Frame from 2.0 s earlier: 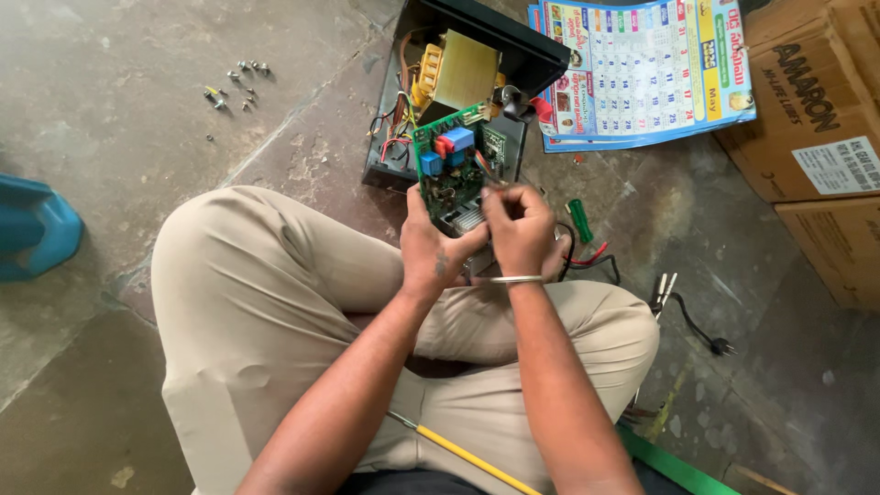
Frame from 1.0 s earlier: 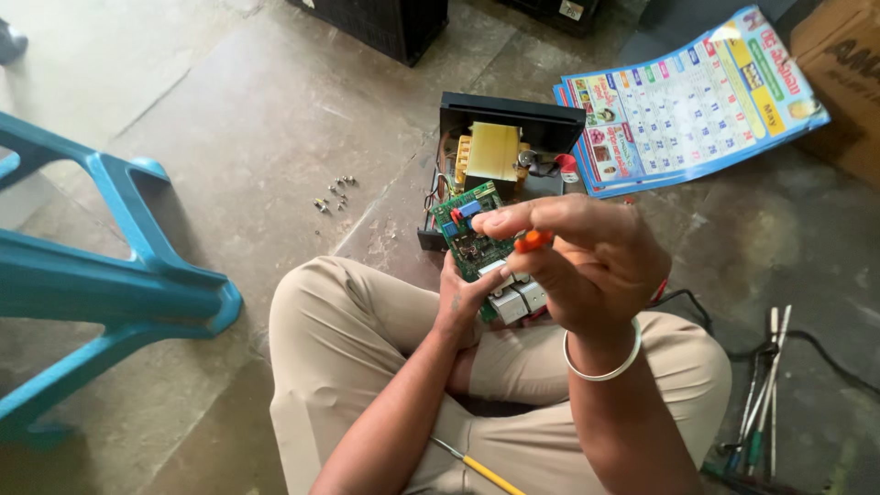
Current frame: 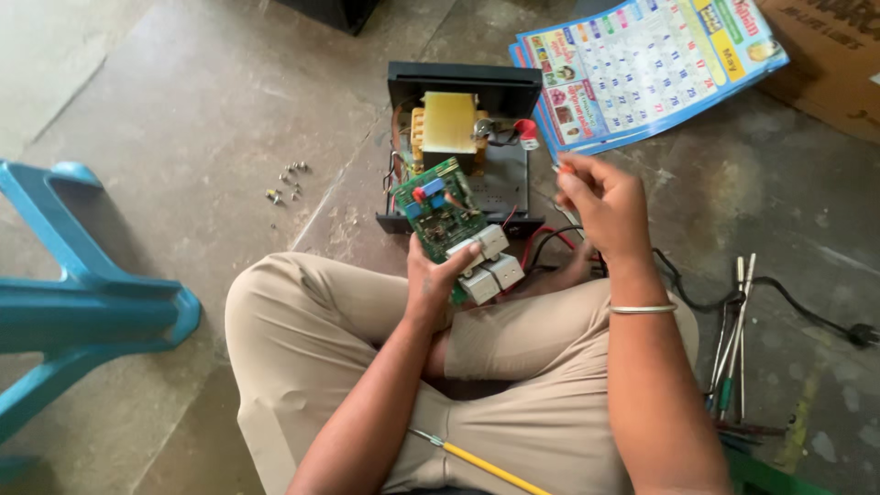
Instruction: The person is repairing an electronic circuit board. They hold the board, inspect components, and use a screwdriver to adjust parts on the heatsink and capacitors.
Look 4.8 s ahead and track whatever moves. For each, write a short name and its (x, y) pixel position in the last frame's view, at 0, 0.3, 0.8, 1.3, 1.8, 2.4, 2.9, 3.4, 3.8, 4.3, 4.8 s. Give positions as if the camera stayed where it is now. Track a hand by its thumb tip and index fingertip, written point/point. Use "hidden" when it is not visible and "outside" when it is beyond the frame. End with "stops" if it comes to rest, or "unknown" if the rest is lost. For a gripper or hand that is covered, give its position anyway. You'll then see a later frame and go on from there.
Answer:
green circuit board with heatsinks: (455, 230) (460, 218) (478, 202) (480, 203) (469, 198) (452, 202) (455, 204) (459, 207) (458, 208) (457, 211) (469, 213)
small orange blade fuse: (565, 169) (528, 172) hidden hidden hidden (515, 183) (497, 190) (488, 195) (489, 195) (488, 196) (500, 203)
left hand: (475, 247)/(448, 223) (486, 247)/(441, 216) (487, 241)/(441, 200) (488, 244)/(444, 199) (484, 237)/(442, 199) (457, 216)/(448, 196) (460, 220)/(452, 198) (463, 222)/(454, 200) stops
right hand: (562, 163)/(556, 150) (531, 180)/(525, 165) (520, 175)/(512, 165) (512, 174)/(511, 166) (551, 153)/(554, 141) (519, 188)/(513, 173) (505, 194)/(499, 184) (498, 200)/(495, 190) (500, 202)/(495, 191) (499, 201)/(496, 190) (508, 206)/(510, 199)

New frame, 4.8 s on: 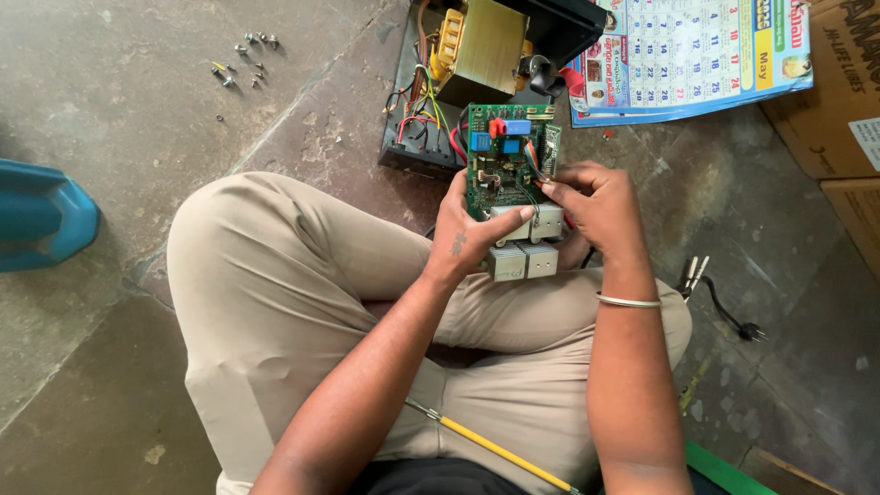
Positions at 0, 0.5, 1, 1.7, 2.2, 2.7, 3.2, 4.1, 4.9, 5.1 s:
green circuit board with heatsinks: (510, 188) (512, 185) (511, 186) (508, 188) (497, 176) (509, 165) (504, 166) (499, 173) (512, 173) (511, 175)
small orange blade fuse: (540, 183) (538, 177) (538, 179) (532, 180) (531, 168) (539, 160) (534, 155) hidden hidden hidden
small orange blade fuse: (608, 133) (608, 133) (608, 133) (608, 133) (608, 133) (595, 130) (578, 125) (527, 163) (536, 170) (535, 172)
left hand: (526, 212)/(497, 171) (523, 215)/(492, 163) (526, 221)/(497, 164) (524, 222)/(488, 163) (517, 200)/(483, 159) (524, 192)/(494, 154) (517, 180)/(493, 152) (509, 186)/(486, 159) (523, 200)/(488, 149) (521, 200)/(487, 150)
right hand: (550, 189)/(552, 181) (542, 185)/(534, 167) (539, 186)/(531, 166) (538, 188)/(533, 184) (550, 167)/(543, 155) (606, 144)/(613, 136) (588, 130)/(590, 122) (537, 170)/(544, 158) (543, 177)/(534, 170) (542, 180)/(532, 174)

